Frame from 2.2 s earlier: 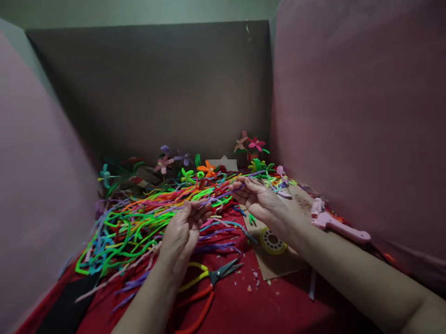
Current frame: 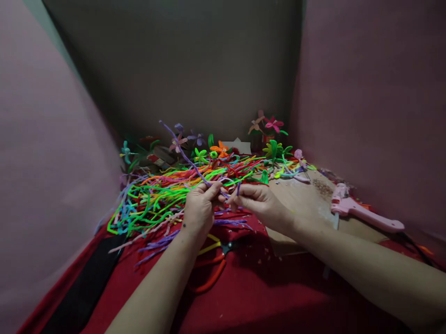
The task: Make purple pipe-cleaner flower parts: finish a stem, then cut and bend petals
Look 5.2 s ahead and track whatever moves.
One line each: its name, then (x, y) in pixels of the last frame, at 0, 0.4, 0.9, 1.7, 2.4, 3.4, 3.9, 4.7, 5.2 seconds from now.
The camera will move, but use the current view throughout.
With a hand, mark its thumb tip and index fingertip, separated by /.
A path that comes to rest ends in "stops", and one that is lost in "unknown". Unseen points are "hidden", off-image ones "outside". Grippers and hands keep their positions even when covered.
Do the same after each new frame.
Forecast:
purple pipe cleaner: (207, 183) (211, 180) (209, 180) (228, 191) (230, 196) (233, 201) (234, 202) (233, 202) (226, 203)
scissors with yellow and red handles: (220, 252) (220, 252) (220, 252) (221, 248) (207, 232) (214, 230) (215, 229) (219, 230) (225, 253)
left hand: (224, 182)/(220, 185) (228, 184)/(225, 187) (221, 181)/(221, 185) (213, 259)/(221, 253) (185, 245)/(197, 223) (193, 240)/(203, 219) (194, 240)/(204, 220) (196, 242)/(208, 222) (221, 243)/(226, 231)
right hand: (235, 197)/(232, 206) (238, 189)/(237, 193) (233, 201)/(232, 202) (235, 197)/(235, 200) (246, 206)/(242, 205) (246, 213)/(242, 214) (245, 215)/(245, 217) (246, 213)/(241, 213) (243, 209)/(239, 209)

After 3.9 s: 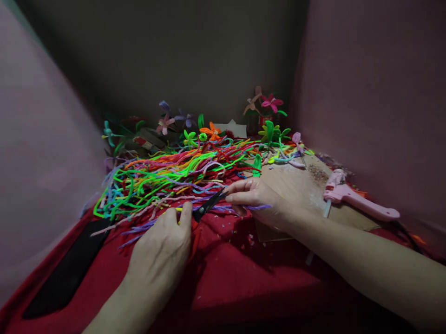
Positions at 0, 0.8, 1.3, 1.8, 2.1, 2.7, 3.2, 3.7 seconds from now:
purple pipe cleaner: (215, 188) (215, 188) (205, 189) (189, 186) (183, 187) (192, 188) (189, 193) (190, 196)
scissors with yellow and red handles: (196, 216) (200, 218) (203, 241) stops
left hand: (172, 227)/(187, 206) (176, 229)/(192, 208) (202, 229)/(209, 217) (213, 188)/(215, 195) (185, 178)/(187, 183) (211, 191)/(213, 196) (157, 175)/(157, 178) (146, 176)/(148, 175)
right hand: (227, 202)/(226, 204) (229, 200)/(223, 200) (224, 196)/(221, 196) (220, 205)/(225, 211) (221, 202)/(222, 208) (217, 206)/(226, 214) (222, 206)/(230, 212) (224, 203)/(232, 210)

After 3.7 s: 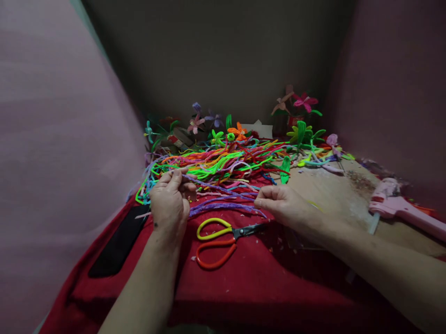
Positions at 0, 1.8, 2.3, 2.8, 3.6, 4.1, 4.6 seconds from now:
purple pipe cleaner: (222, 191) (277, 208) (258, 189) (259, 184) (240, 179) (232, 180) (246, 178)
left hand: (184, 170)/(186, 169) (301, 253)/(310, 257) unknown
right hand: (254, 202)/(262, 210) (260, 190)/(258, 188) (260, 194)/(258, 189) (263, 189)/(265, 187) (267, 179)/(269, 178) (244, 179)/(240, 183) (259, 164)/(254, 168)

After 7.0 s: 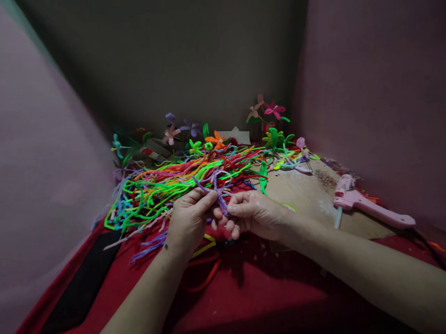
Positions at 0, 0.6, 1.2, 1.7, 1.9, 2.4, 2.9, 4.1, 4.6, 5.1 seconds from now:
purple pipe cleaner: (219, 198) (218, 197) (221, 198) (221, 198) (221, 198) (220, 196) (220, 197) (221, 198) (222, 196) (223, 207)
left hand: (219, 193)/(217, 197) (228, 201)/(227, 202) (228, 199)/(226, 203) (227, 199)/(226, 203) (226, 199)/(225, 205) (228, 200)/(226, 207) (224, 196)/(219, 197) (226, 201)/(219, 203) (230, 201)/(227, 203) (221, 206)/(233, 201)
right hand: (225, 210)/(229, 215) (229, 209)/(235, 210) (230, 204)/(227, 206) (228, 206)/(225, 215) (228, 204)/(225, 214) (226, 205)/(227, 213) (225, 204)/(229, 214) (226, 206)/(226, 213) (229, 203)/(232, 210) (232, 208)/(236, 212)

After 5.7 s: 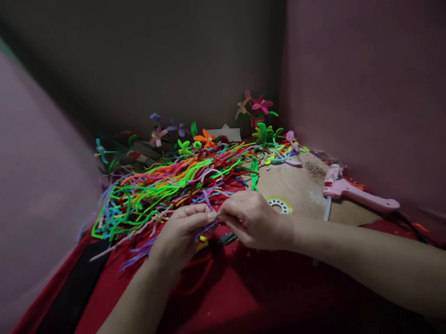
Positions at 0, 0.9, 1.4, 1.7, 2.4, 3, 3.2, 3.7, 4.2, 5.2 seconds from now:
purple pipe cleaner: (213, 212) (212, 206) (213, 203) (213, 207) (219, 218) (220, 223) (219, 222) (218, 218) (218, 216) (220, 203)
left hand: (219, 216)/(215, 226) (216, 211)/(213, 221) (210, 210)/(212, 213) (215, 217)/(216, 226) (219, 217)/(212, 230) (216, 211)/(213, 224) (214, 211)/(213, 223) (216, 210)/(213, 222) (216, 212)/(217, 217) (229, 214)/(223, 223)
right hand: (223, 218)/(225, 227) (220, 219)/(221, 226) (219, 211)/(219, 217) (218, 209)/(203, 204) (221, 222)/(222, 227) (221, 225)/(223, 228) (218, 224)/(224, 228) (222, 221)/(223, 227) (219, 225)/(223, 226) (219, 207)/(229, 206)

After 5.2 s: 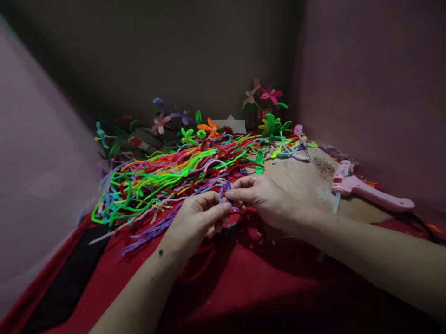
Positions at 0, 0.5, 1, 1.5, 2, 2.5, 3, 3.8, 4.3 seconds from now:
left hand: (233, 204)/(227, 214) (229, 208)/(229, 222) (229, 206)/(231, 214) (227, 209)/(222, 206) (228, 201)/(222, 203) (228, 201)/(227, 201) (228, 206)/(229, 209) (234, 207)/(223, 221) (236, 207)/(232, 197)
right hand: (224, 196)/(234, 197) (226, 204)/(230, 201) (228, 205)/(226, 200) (232, 200)/(230, 194) (231, 199)/(230, 197) (230, 202)/(230, 197) (226, 198)/(231, 199) (227, 202)/(234, 204) (226, 194)/(231, 195)

